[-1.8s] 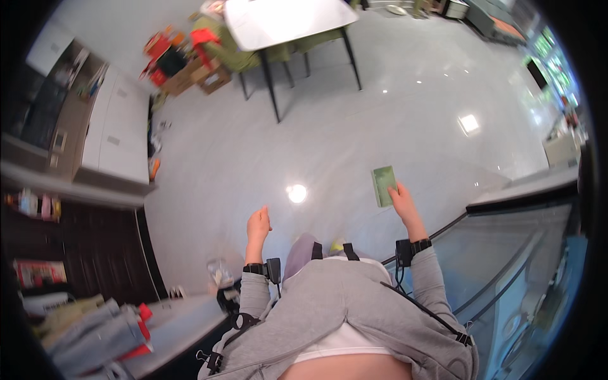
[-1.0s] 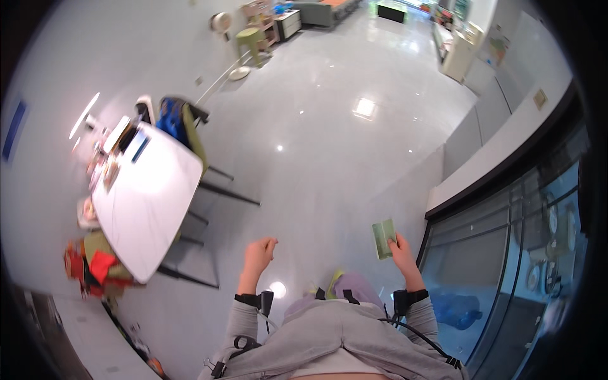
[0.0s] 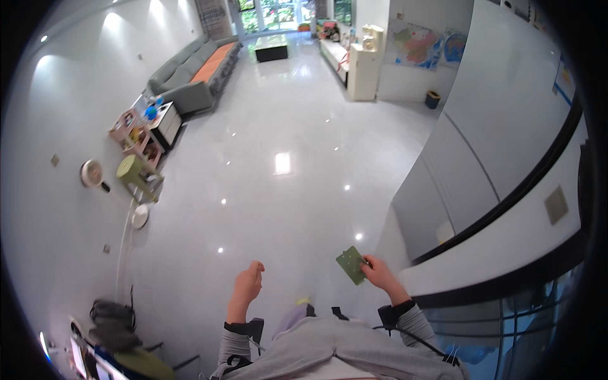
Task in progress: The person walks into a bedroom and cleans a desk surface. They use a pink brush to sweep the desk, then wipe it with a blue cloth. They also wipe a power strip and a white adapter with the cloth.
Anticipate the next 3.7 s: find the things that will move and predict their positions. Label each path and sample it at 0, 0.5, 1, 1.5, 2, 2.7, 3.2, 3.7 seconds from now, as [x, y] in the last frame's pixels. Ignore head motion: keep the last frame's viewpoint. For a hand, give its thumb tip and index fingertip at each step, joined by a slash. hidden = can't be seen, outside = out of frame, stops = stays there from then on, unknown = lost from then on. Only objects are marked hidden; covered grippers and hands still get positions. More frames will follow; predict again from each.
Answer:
green lint roller cover: [352, 265] [377, 168] [355, 110] [382, 88] [400, 71] [441, 75] [456, 75] [479, 81]
left hand: [259, 271]/[261, 271] [328, 160]/[322, 166] [334, 108]/[334, 103] [376, 88]/[385, 78] [396, 72]/[396, 69] [436, 73]/[441, 72] [452, 73]/[454, 72] [475, 79]/[479, 79]
right hand: [360, 265]/[358, 259] [383, 165]/[383, 163] [361, 108]/[359, 107] [387, 91]/[386, 92] [404, 71]/[403, 72] [439, 76]/[445, 78] [456, 76]/[459, 77] [477, 82]/[483, 83]

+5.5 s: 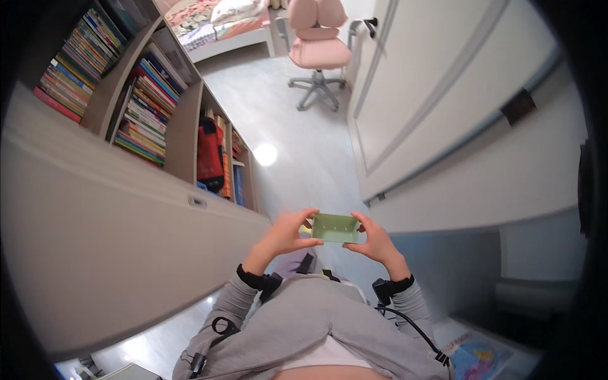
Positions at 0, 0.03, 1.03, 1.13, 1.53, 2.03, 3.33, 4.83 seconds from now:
green lint roller cover: [335, 228] [335, 222] [442, 316] [442, 333] [461, 358] outside hidden outside
left hand: [322, 250]/[321, 217] [320, 239]/[319, 207] [433, 306]/[453, 297] [437, 324]/[456, 317] [457, 353]/[473, 349] [496, 377]/[501, 377] unknown
right hand: [346, 253]/[355, 220] [344, 243]/[353, 210] [429, 324]/[445, 321] [431, 341]/[445, 340] [449, 365]/[457, 367] outside unknown

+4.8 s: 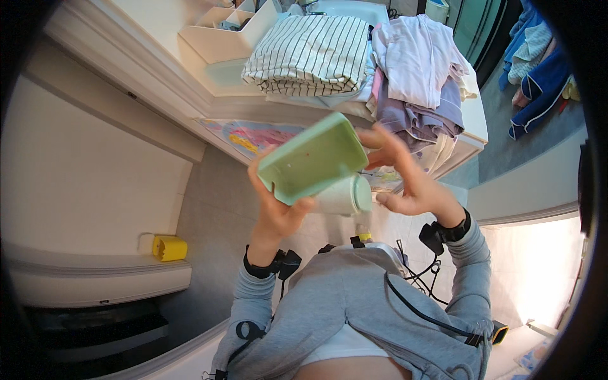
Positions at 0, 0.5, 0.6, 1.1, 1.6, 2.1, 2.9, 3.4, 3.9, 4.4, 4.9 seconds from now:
green lint roller cover: [313, 159] [296, 144] [293, 147] [300, 167] [314, 177] [305, 201] [301, 210] [309, 208] [303, 203] [308, 210] [311, 197]
lint roller with green handle: [342, 196] [345, 166] [350, 165] [353, 176] [357, 184] [351, 209] [344, 219] [348, 216] [342, 214] [342, 218] [342, 207]
left hand: [314, 202]/[264, 148] [297, 170]/[258, 145] [293, 168]/[262, 143] [269, 202]/[264, 164] [311, 234]/[275, 160] [306, 232]/[283, 151] [303, 244]/[278, 155] [301, 282]/[293, 160] [305, 261]/[302, 155] [301, 278]/[319, 194] [306, 275]/[316, 175]
right hand: [371, 205]/[367, 133] [365, 180]/[355, 176] [372, 179]/[360, 181] [375, 193]/[368, 188] [378, 205]/[373, 197] [374, 226]/[377, 211] [371, 237]/[373, 221] [379, 218]/[363, 223] [374, 208]/[355, 228] [366, 210]/[351, 229] [366, 199]/[349, 224]

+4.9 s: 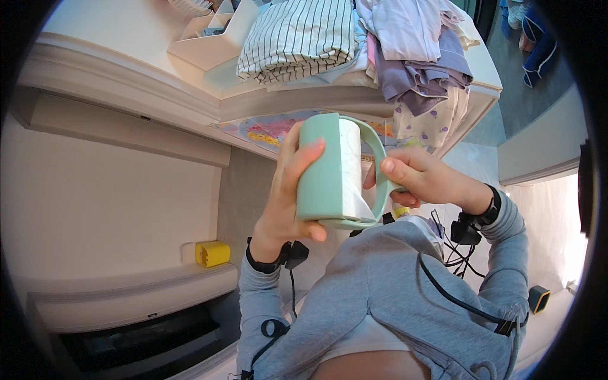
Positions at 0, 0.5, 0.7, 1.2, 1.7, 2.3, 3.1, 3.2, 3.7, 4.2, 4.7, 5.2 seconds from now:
green lint roller cover: [320, 167] [297, 125] [224, 61] [111, 9] [144, 16] [150, 27] [137, 32] [138, 31] [139, 31] [134, 34] [133, 42] [133, 42]
lint roller with green handle: [354, 171] [341, 129] [298, 64] [132, 9] [156, 13] [162, 23] [152, 25] [153, 24] [155, 23] [150, 26] stops
left hand: [329, 251]/[321, 144] [314, 213]/[266, 95] [287, 148]/[196, 54] [123, 27]/[93, 14] [152, 28]/[127, 22] [167, 42]/[138, 34] [170, 46]/[138, 32] [171, 45]/[139, 31] [176, 46]/[144, 34] [171, 48]/[140, 38] [160, 76]/[129, 70] [161, 92]/[105, 102]
right hand: [380, 160]/[371, 192] [375, 149]/[363, 138] [381, 99]/[355, 63] [293, 8]/outside outside outside outside outside outside outside outside unknown

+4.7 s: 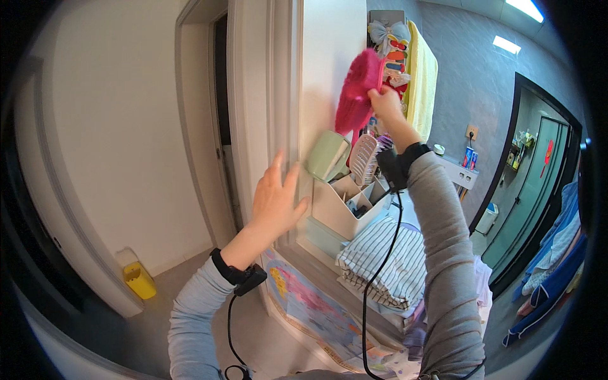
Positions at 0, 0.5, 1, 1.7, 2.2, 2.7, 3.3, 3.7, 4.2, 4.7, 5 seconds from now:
pink long-handled brush: [359, 95] [460, 112] [273, 327] outside outside hidden hidden hidden hidden hidden hidden
left hand: [304, 199]/[295, 165] [317, 240]/[290, 197] [219, 374]/[206, 365] unknown
right hand: [368, 89]/[370, 92] [500, 104]/[485, 93] [302, 306]/[289, 297] outside outside outside outside outside unknown

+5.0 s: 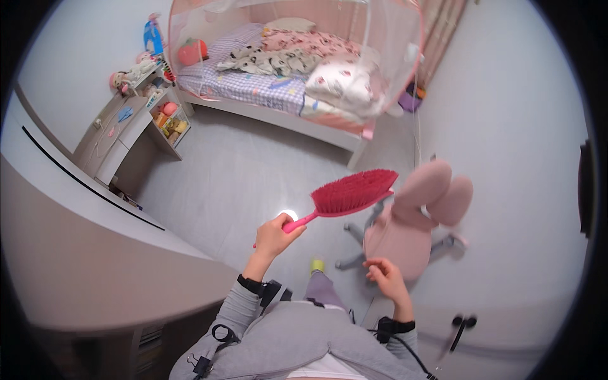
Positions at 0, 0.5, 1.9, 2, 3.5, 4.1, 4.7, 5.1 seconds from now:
pink long-handled brush: [342, 197] [251, 126] [158, 64] [157, 63] [140, 63] stops
left hand: [302, 227]/[289, 225] [238, 159]/[229, 167] [147, 74]/[145, 75] [145, 73]/[143, 74] [117, 109]/[114, 113] [106, 138]/[105, 140] [93, 147]/[94, 150] [88, 142]/[90, 144]
right hand: [371, 267]/[367, 261] [310, 128]/[306, 129] [172, 60]/[171, 55] [170, 59]/[170, 53] [133, 75]/[132, 77] [113, 110]/[114, 114] [106, 127]/[107, 133] [94, 119]/[93, 125]

